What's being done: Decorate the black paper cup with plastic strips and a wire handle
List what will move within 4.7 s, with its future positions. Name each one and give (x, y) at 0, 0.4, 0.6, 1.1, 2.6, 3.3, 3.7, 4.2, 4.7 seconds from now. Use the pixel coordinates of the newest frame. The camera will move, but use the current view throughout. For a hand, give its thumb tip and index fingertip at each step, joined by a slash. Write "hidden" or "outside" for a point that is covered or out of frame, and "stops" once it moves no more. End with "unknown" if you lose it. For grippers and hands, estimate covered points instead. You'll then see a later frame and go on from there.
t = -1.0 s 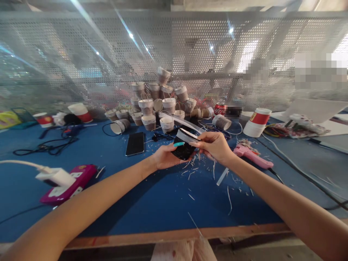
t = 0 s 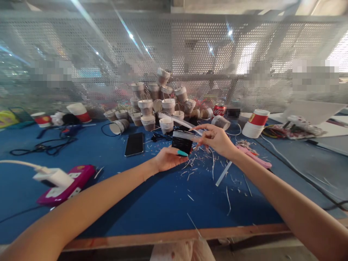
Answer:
black paper cup: (182, 143) (186, 144) (186, 147) (183, 144) (185, 151) (184, 148) (188, 154) stops
left hand: (180, 154)/(189, 147) (183, 158)/(191, 142) (190, 163)/(184, 129) (187, 155)/(182, 133) (179, 160)/(194, 142) (185, 155)/(190, 142) (187, 167)/(190, 137) (190, 159)/(196, 154) (189, 164)/(195, 161)
right hand: (194, 139)/(193, 131) (192, 143)/(195, 146) (190, 147)/(192, 149) (193, 139)/(195, 135) (191, 140)/(202, 151) (192, 141)/(201, 150) (186, 148)/(198, 154) (189, 147)/(198, 157) (185, 151)/(195, 161)

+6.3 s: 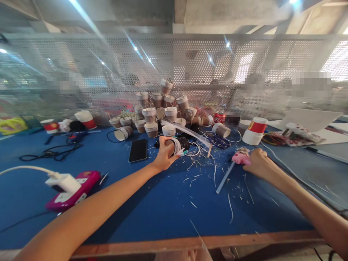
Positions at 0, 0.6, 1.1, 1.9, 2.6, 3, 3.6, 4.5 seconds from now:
pink hot glue gun: (243, 157) (214, 139) (211, 148) stops
right hand: (239, 162)/(248, 157) (211, 138)/(206, 142) (202, 152)/(204, 157) (200, 155)/(197, 152) (204, 158)/(198, 153) (205, 158)/(199, 155) stops

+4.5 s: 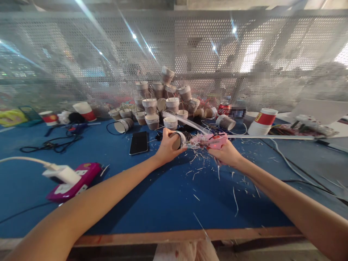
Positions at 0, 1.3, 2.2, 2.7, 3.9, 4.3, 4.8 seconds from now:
black paper cup: (180, 140) (179, 139) (188, 144) (190, 145) (188, 143) stops
left hand: (186, 147)/(179, 142) (186, 147)/(179, 142) (190, 144)/(189, 139) (192, 148)/(189, 144) (192, 149)/(188, 138) stops
right hand: (208, 149)/(203, 148) (205, 149)/(201, 147) (205, 150)/(202, 148) (204, 150)/(206, 152) stops

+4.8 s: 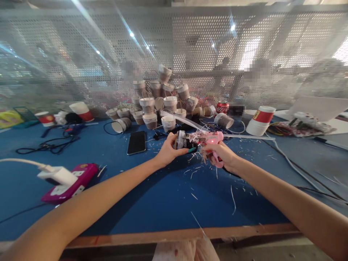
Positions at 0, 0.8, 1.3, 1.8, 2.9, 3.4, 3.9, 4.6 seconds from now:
black paper cup: (184, 141) (182, 141) (177, 138) (177, 138) (182, 141) (186, 141) stops
pink hot glue gun: (212, 140) (219, 133) (215, 137) (216, 137) (214, 141) (212, 141) (218, 136) (214, 138)
left hand: (190, 149)/(186, 139) (187, 149)/(183, 137) (183, 145)/(179, 136) (184, 145)/(179, 136) (187, 148)/(182, 137) (188, 150)/(185, 137) (190, 153)/(185, 141) (190, 151)/(184, 138)
right hand: (202, 149)/(206, 151) (206, 138)/(208, 139) (207, 146)/(200, 139) (209, 147)/(200, 141) (202, 148)/(199, 147) (201, 147)/(204, 148) (206, 142)/(212, 147) (203, 144)/(207, 146)

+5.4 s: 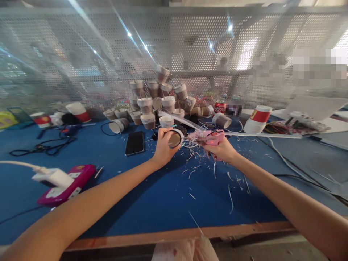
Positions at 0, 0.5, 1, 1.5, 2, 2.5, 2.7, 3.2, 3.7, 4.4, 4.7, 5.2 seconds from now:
black paper cup: (176, 138) (175, 138) (177, 140) (181, 140) (186, 143) (185, 140) (185, 139) (181, 136) (179, 136) (187, 151) (195, 147) (193, 147)
pink hot glue gun: (213, 138) (213, 138) (215, 136) (212, 139) (212, 138) (209, 141) (210, 140) (224, 129) (230, 129) (271, 130) hidden hidden
left hand: (179, 145)/(177, 135) (180, 144)/(177, 135) (182, 146)/(179, 135) (186, 149)/(180, 137) (187, 152)/(183, 139) (185, 149)/(182, 137) (186, 148)/(182, 137) (185, 148)/(181, 137) (181, 141)/(175, 132) (189, 162)/(187, 140) (190, 157)/(191, 139) (166, 117)/(165, 123)
right hand: (203, 146)/(198, 143) (205, 146)/(199, 144) (206, 143)/(202, 142) (201, 147)/(197, 145) (201, 145)/(206, 147) (200, 148)/(198, 145) (199, 148)/(202, 149) (210, 135)/(211, 136) (230, 140)/(233, 138) (248, 137)/(263, 131) (214, 144)/(220, 132) (203, 128)/(203, 119)

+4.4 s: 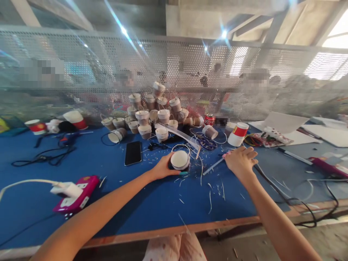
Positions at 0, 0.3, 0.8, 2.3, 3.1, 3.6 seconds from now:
black paper cup: (180, 162) (187, 158) stops
pink hot glue gun: (239, 152) hidden hidden (234, 146) stops
bundle of translucent plastic strips: (180, 133) (180, 133) (179, 133) (214, 118) (196, 133) (192, 136)
left hand: (181, 172)/(180, 153) (182, 167)/(183, 152) (163, 133)/(162, 138) (178, 140)/(178, 136) (189, 131)/(188, 128) (185, 132)/(186, 130)
right hand: (228, 151)/(240, 147) (201, 158)/(207, 147) (194, 142)/(194, 133) (211, 130)/(221, 122) (194, 135)/(193, 137) (192, 135)/(193, 130)

